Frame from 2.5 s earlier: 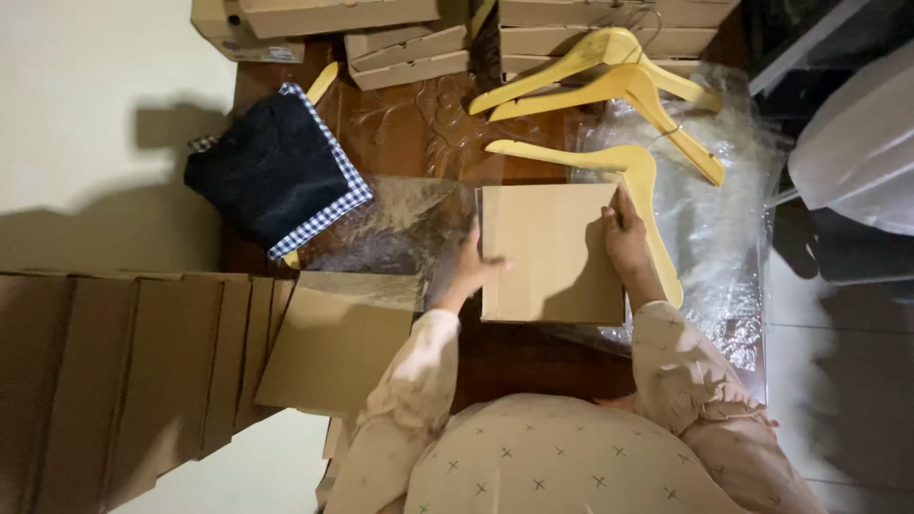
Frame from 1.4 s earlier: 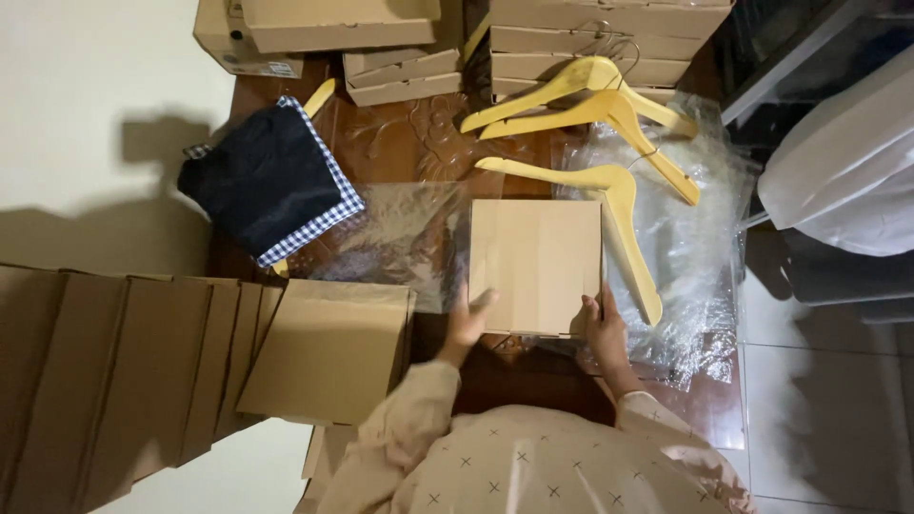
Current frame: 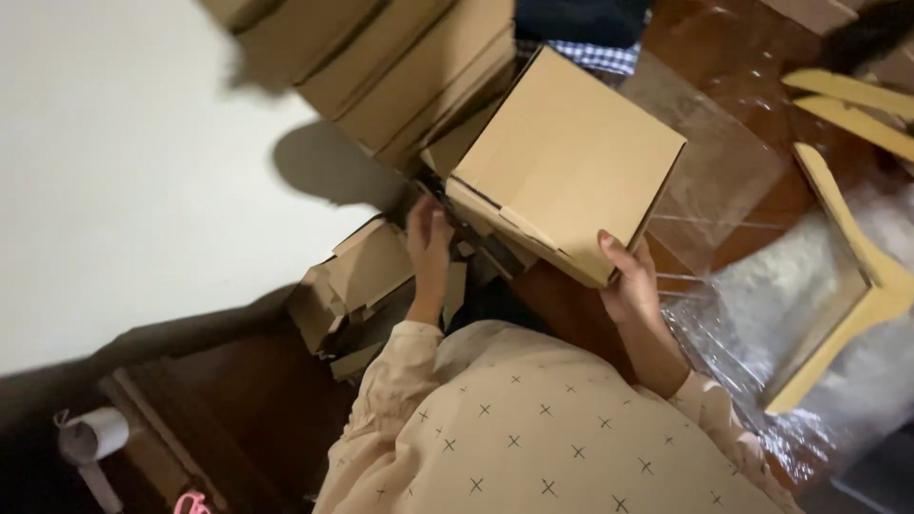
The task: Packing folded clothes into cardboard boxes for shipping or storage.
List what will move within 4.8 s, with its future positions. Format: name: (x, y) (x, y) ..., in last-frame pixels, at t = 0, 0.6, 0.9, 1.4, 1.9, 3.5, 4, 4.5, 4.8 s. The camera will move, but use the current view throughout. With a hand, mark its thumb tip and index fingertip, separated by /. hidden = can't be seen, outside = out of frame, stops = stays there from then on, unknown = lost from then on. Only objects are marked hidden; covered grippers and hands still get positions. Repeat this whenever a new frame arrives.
closed cardboard box: (567, 164) (544, 153) (545, 152) (542, 156) (541, 156) (534, 168) stops
left hand: (437, 214)/(432, 197) (458, 212)/(438, 185) (456, 208)/(445, 189) (445, 212)/(424, 193) (457, 189)/(439, 167) (693, 363)/(720, 368) (735, 383)/(748, 381) (658, 280)/(680, 282) (567, 220)/(584, 214)
right hand: (603, 235)/(611, 215) (567, 221)/(583, 211) (559, 230)/(586, 220) (554, 237)/(584, 219) (547, 243)/(568, 217) outside outside (870, 360)/(842, 348) (704, 129)/(691, 135)

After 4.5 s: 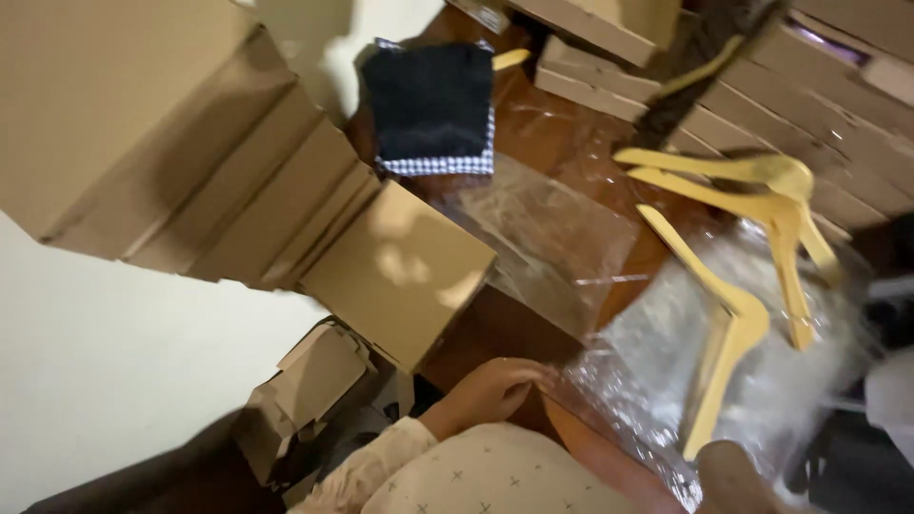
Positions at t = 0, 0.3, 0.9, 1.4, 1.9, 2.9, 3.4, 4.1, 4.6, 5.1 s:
folded black garment: (428, 100) (428, 100) (433, 146) (620, 297) (624, 430) (648, 440) (643, 467) outside outside outside
clear plastic bag: (546, 243) (546, 243) (546, 243) (546, 243) (546, 243) (555, 275) (771, 283) (633, 319) (618, 317) (615, 316)
left hand: (529, 389)/(546, 389) (437, 345)/(451, 338) (444, 373)/(456, 370) (510, 377)/(514, 331) (550, 424)/(561, 408) (579, 372)/(593, 361) (661, 273)/(663, 235) (625, 343)/(643, 318) (637, 439)/(646, 429) (624, 412)/(636, 403)
right hand: (686, 462)/(667, 449) (534, 244)/(527, 248) (460, 169)/(467, 162) (641, 346)/(637, 325) (732, 505)/(679, 444) (672, 460)/(682, 440) (679, 482)/(672, 465) outside outside outside

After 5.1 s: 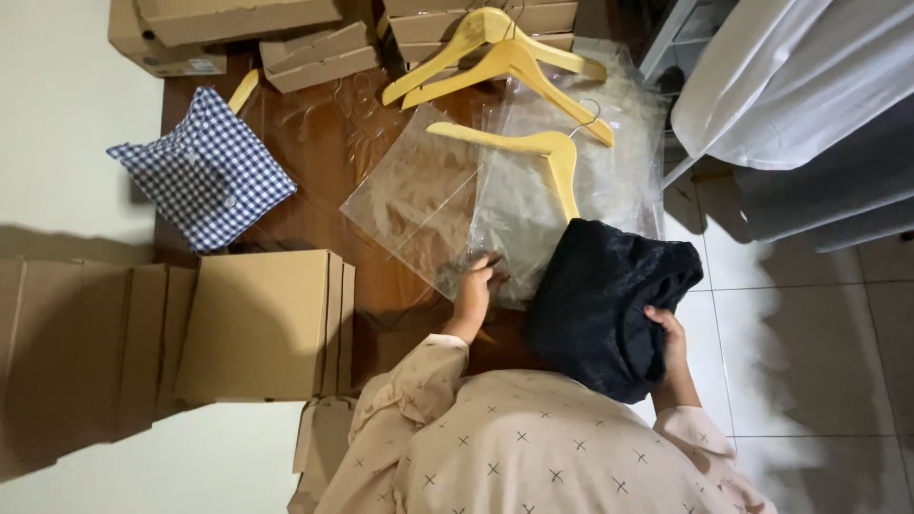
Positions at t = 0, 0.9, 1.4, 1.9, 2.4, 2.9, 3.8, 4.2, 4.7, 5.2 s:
folded black garment: (611, 307) (569, 305) (540, 292) (515, 276) (502, 255) (472, 242) (427, 225) (439, 224) (473, 220) (489, 266)
clear plastic bag: (431, 207) (412, 219) (405, 216) (392, 227) (393, 210) (410, 221) (435, 233) (451, 233) (483, 214) (488, 239)
left hand: (493, 270)/(499, 256) (462, 271)/(473, 258) (469, 292)/(471, 249) (464, 295)/(471, 241) (449, 302)/(461, 249) (462, 303)/(479, 245) (525, 336)/(552, 299) (399, 259)/(373, 227) (461, 279)/(464, 261) (458, 267)/(438, 256)
right hand: (651, 311)/(633, 301) (607, 292)/(594, 287) (575, 277)/(560, 275) (529, 283)/(544, 250) (525, 258)/(516, 253) (504, 254)/(501, 247) (486, 258)/(481, 238) (541, 309)/(528, 287) (587, 187)/(602, 186) (539, 209)/(539, 219)

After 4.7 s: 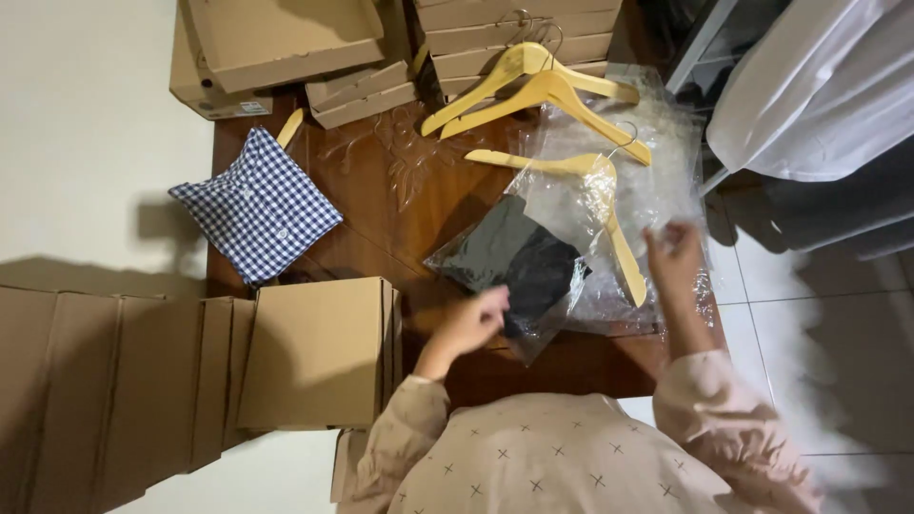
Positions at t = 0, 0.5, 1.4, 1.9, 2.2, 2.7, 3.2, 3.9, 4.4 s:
folded black garment: (514, 263) (529, 310) (486, 262) (489, 262) (522, 302) (533, 287) (536, 311) (501, 301) (444, 293)
clear plastic bag: (526, 257) (529, 282) (492, 242) (487, 237) (514, 271) (531, 270) (534, 296) (500, 294) (443, 290)
left hand: (499, 323)/(504, 305) (497, 311)/(475, 296) (414, 246)/(420, 251) (409, 257)/(421, 258) (412, 252)/(428, 238) (456, 284)/(454, 252) (463, 326)/(461, 282) (425, 247)/(427, 253) (479, 331)/(431, 278)
right hand: (639, 234)/(655, 233) (584, 252)/(582, 261) (648, 215)/(663, 204) (578, 232)/(577, 225) (614, 209)/(638, 188) (624, 239)/(623, 228) (610, 329)/(608, 283) (575, 236)/(569, 244) (499, 281)/(510, 246)

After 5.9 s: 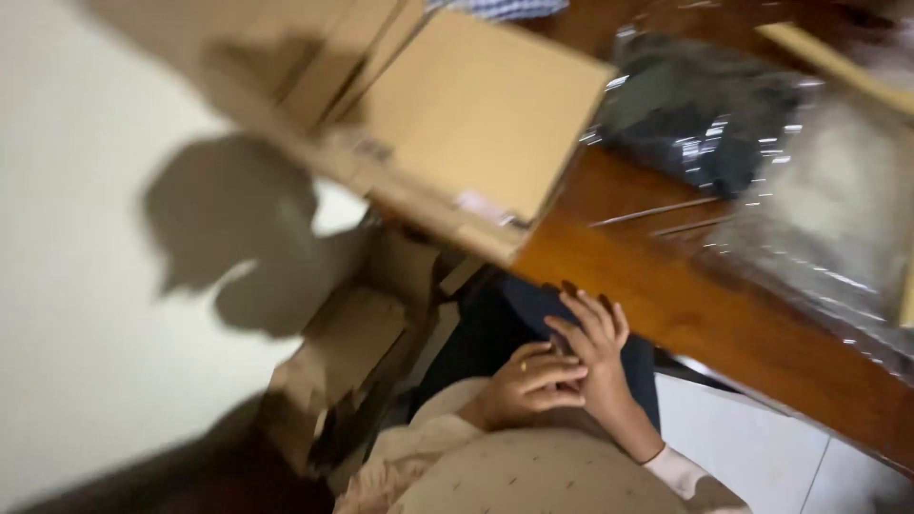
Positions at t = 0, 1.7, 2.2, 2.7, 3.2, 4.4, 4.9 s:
open cardboard mailer box: (336, 371) (352, 364) (356, 356) (373, 341) (364, 301) (795, 375) (827, 378)
left hand: (569, 396)/(580, 396) (445, 369)/(440, 356) (433, 350)/(432, 336) (425, 361)/(425, 347) (404, 401)/(404, 401) (741, 384)/(754, 338) (738, 376)/(784, 338)

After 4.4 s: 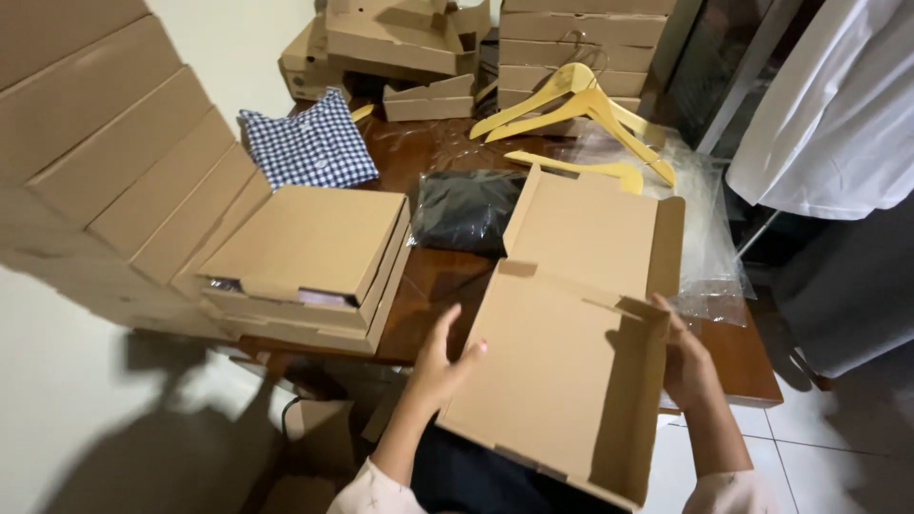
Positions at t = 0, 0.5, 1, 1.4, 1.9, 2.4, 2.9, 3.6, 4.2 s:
folded black garment: (466, 210) (466, 210) (466, 210) (466, 210) (525, 247) (556, 174) (664, 368) (639, 329) (638, 360)
clear plastic bag: (466, 210) (466, 210) (466, 210) (466, 210) (525, 247) (554, 173) (665, 363) (639, 329) (638, 360)
open cardboard mailer box: (574, 314) (609, 304) (674, 309) (674, 309) (674, 309) (674, 309) (688, 303) (653, 256) (643, 297)
left hand: (477, 342)/(460, 305) (507, 340)/(512, 293) (540, 256)/(501, 250) (517, 276)/(480, 270) (523, 301)/(498, 297) (549, 301)/(534, 277) (595, 345)/(594, 328) (598, 303)/(586, 270) (558, 294)/(558, 293)
right hand: (680, 323)/(659, 294) (703, 301)/(677, 266) (674, 355)/(675, 301) (586, 241)/(574, 218) (532, 235)/(537, 224) (592, 189)/(575, 160) (687, 351)/(674, 317) (652, 314)/(678, 283) (744, 294)/(739, 294)

